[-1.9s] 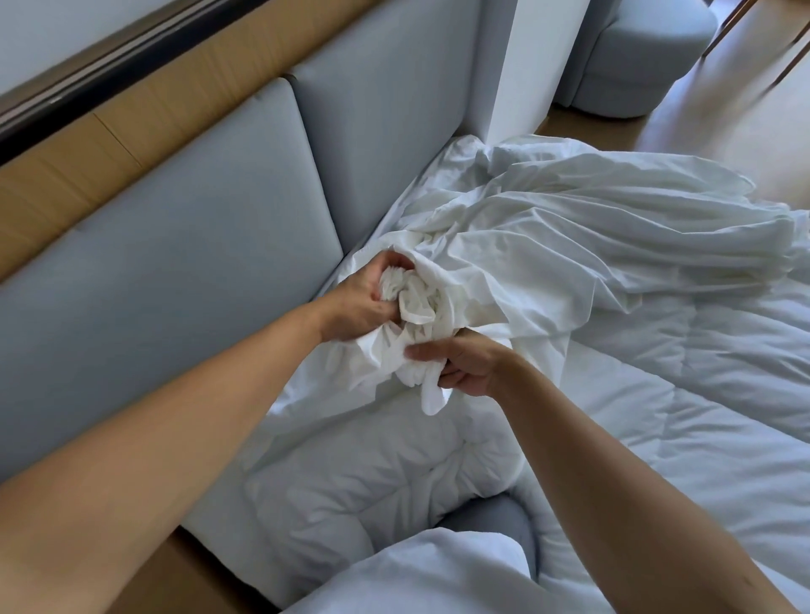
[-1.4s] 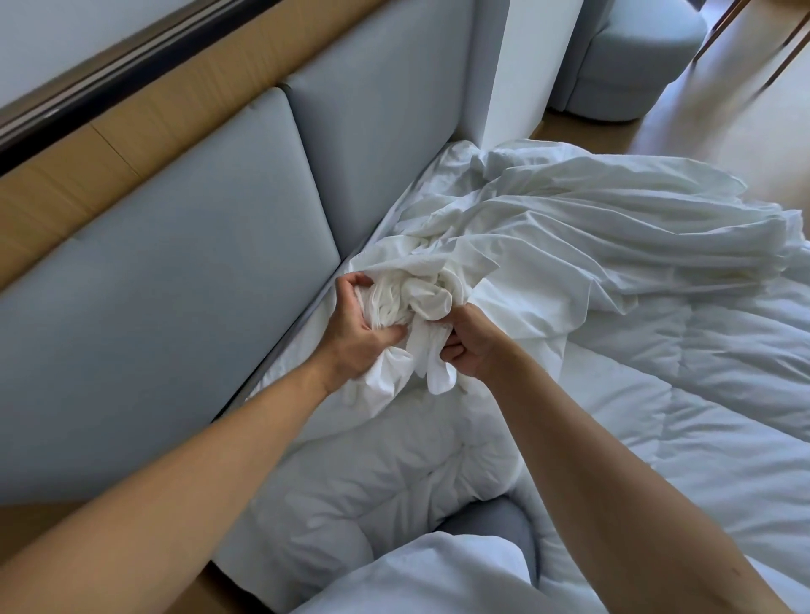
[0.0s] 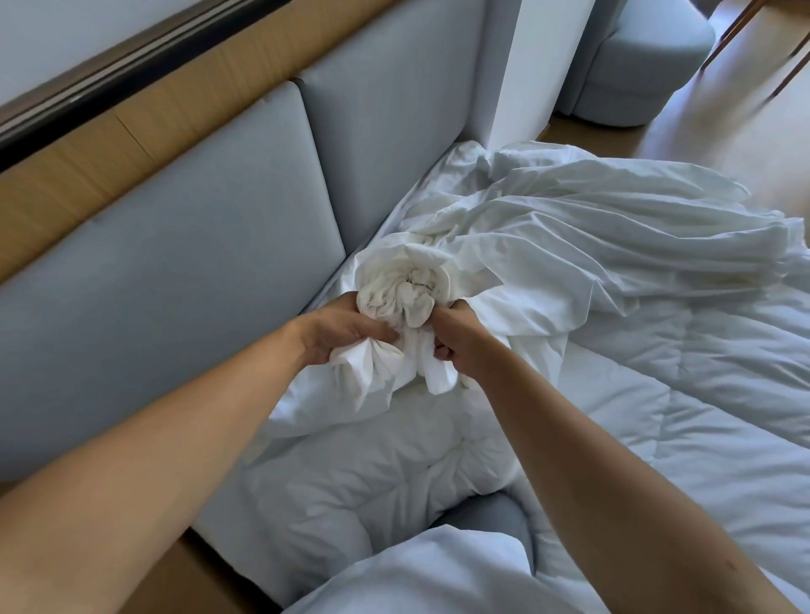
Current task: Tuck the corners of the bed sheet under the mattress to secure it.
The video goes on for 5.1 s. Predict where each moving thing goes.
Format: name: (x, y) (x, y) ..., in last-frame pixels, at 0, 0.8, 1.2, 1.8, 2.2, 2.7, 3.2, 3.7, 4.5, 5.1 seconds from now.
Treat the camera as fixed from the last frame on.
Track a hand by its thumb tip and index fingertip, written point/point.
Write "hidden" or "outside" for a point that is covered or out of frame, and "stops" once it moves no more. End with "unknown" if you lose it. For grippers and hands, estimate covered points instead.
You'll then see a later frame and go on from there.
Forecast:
white cotton sheet (duvet cover): (532, 251) (528, 246) (537, 238) (550, 233) (548, 241) (562, 238) (556, 238) (558, 241) (546, 243) (545, 247)
left hand: (397, 345)/(407, 316) (388, 344)/(402, 331) (401, 330)/(418, 328) (450, 277)/(460, 275) (404, 353)/(426, 348) (459, 266)/(465, 272) (411, 330)/(422, 330) (436, 274)/(436, 269) (408, 322)/(419, 328) (446, 296)/(452, 291)
right hand: (415, 316)/(423, 318) (445, 300)/(445, 296) (465, 302)/(467, 299) (447, 329)/(459, 322) (471, 328)/(468, 323) (453, 314)/(458, 308) (478, 316)/(486, 308) (459, 321)/(477, 319) (468, 321)/(484, 315) (458, 331)/(456, 333)

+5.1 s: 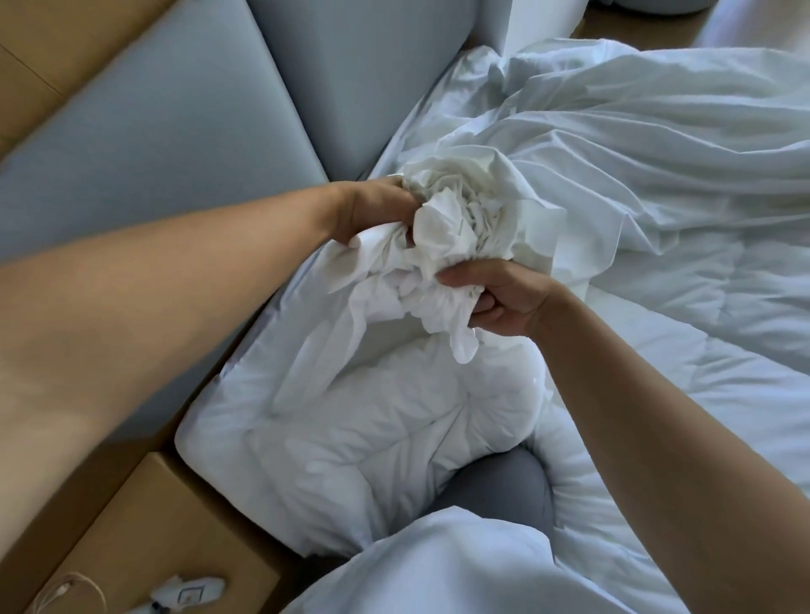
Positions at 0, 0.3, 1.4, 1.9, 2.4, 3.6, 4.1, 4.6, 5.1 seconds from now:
white cotton sheet (duvet cover): (551, 171) (556, 165) (534, 147) (534, 133) (525, 140) (519, 129) (531, 117) (521, 119) (528, 120)
left hand: (425, 243)/(437, 235) (403, 295)/(413, 292) (388, 259)/(409, 269) (372, 227)/(395, 240) (373, 235)/(401, 237) (400, 201)/(430, 192) (388, 230)/(415, 235) (410, 197)/(425, 205) (399, 225)/(422, 231)
right hand: (438, 286)/(438, 288) (470, 261)/(478, 259) (465, 247)/(446, 239) (477, 239)/(453, 225) (465, 275)/(441, 256) (460, 250)/(469, 252) (498, 200)/(508, 201) (455, 239)/(463, 248) (472, 206)/(468, 204)

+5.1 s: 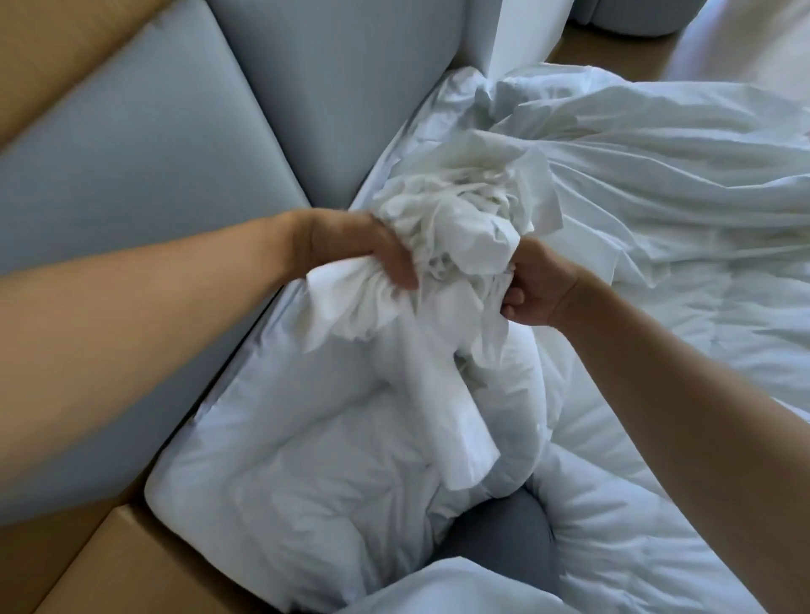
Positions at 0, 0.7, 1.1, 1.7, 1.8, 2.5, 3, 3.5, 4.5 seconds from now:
white cotton sheet (duvet cover): (544, 184) (565, 180) (571, 175) (556, 171) (562, 172) (542, 178) (553, 176) (564, 190) (601, 188)
left hand: (400, 292)/(425, 294) (400, 328)/(426, 334) (385, 237)/(422, 236) (385, 301)/(410, 310) (370, 300)/(402, 313) (389, 257)/(414, 250) (379, 333)/(418, 328) (400, 326)/(436, 317) (451, 303)/(484, 290)
right hand: (480, 269)/(478, 271) (482, 256)/(502, 271) (463, 295)/(461, 297) (479, 249)/(506, 249) (485, 250)/(513, 257) (484, 297)/(466, 297) (493, 285)/(502, 287) (516, 319)/(505, 311) (518, 341)/(530, 341)

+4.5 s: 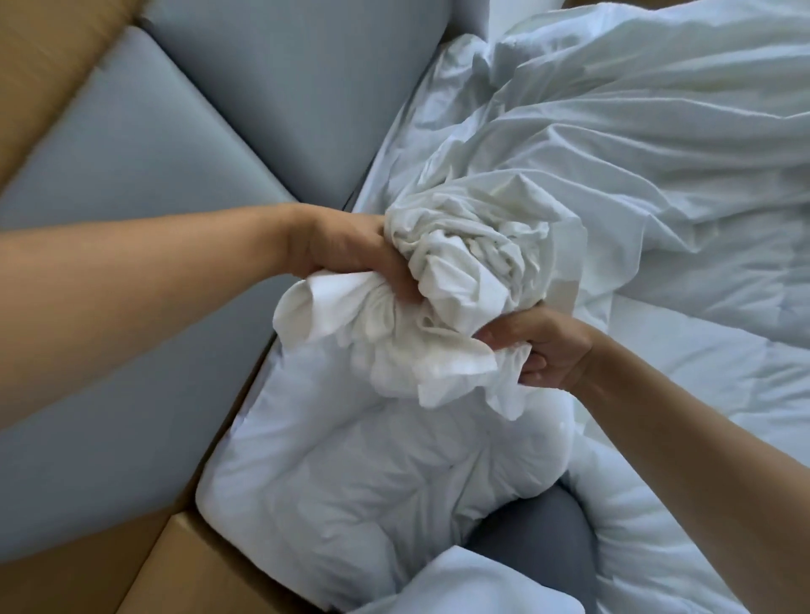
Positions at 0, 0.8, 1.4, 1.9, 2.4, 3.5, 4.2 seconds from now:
white cotton sheet (duvet cover): (563, 158) (548, 194) (509, 202) (475, 210) (492, 200) (404, 271) (373, 307)
white quilted duvet: (728, 354) (728, 354) (728, 354) (728, 354) (728, 354) (728, 354) (472, 549)
left hand: (414, 311)/(446, 294) (343, 312)/(345, 293) unknown
right hand: (488, 348)/(503, 346) (399, 393)/(402, 353) unknown

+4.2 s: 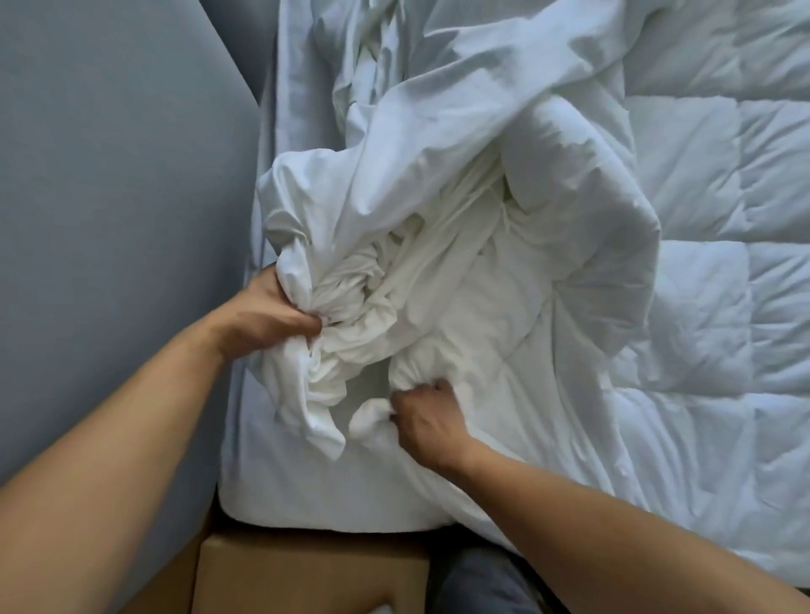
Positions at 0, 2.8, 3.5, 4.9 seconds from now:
white cotton sheet (duvet cover): (443, 114) (412, 165) (436, 158) hidden
white quilted duvet: (658, 342) (612, 307) (652, 305) hidden
left hand: (321, 327)/(329, 285) (307, 319)/(329, 313) (308, 380)/(310, 377) unknown
right hand: (402, 410)/(403, 412) (390, 283)/(397, 286) (446, 290)/(432, 280) unknown

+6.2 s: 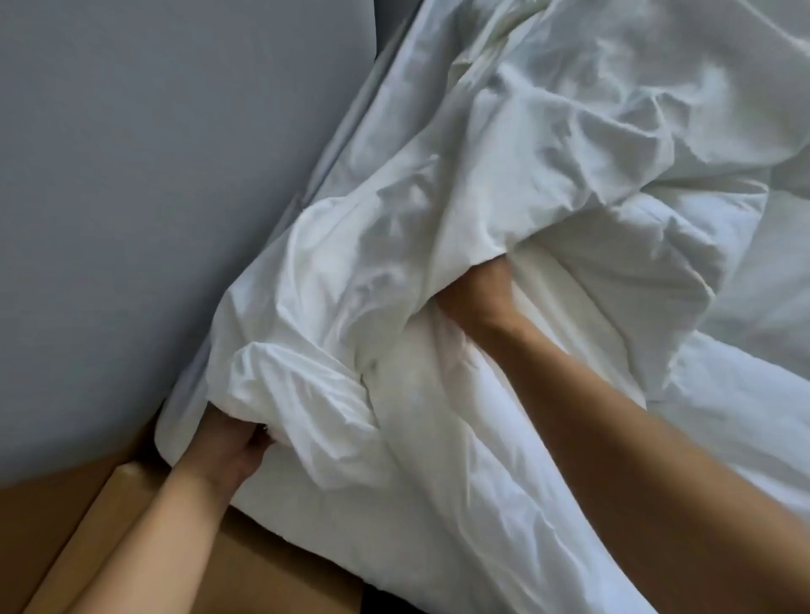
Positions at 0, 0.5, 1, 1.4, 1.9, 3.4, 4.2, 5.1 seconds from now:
white cotton sheet (duvet cover): (506, 177) (492, 197) (516, 264) (627, 322) (666, 375) (614, 286) (640, 268) (744, 199)
white quilted duvet: (696, 354) (677, 404) outside outside outside outside outside outside
left hand: (278, 377)/(271, 360) (290, 398)/(285, 376) (251, 376)/(263, 359) (259, 409)/(237, 409) (307, 496)/(277, 509) (246, 414)/(165, 441) (241, 422)/(179, 425) (341, 498)/(349, 489)
right hand: (427, 247)/(445, 217) (269, 416)/(355, 332) (559, 491)/(556, 498) outside (636, 592)/(673, 526) (702, 580)/(699, 564) (547, 535)/(581, 548) (437, 464)/(451, 510)

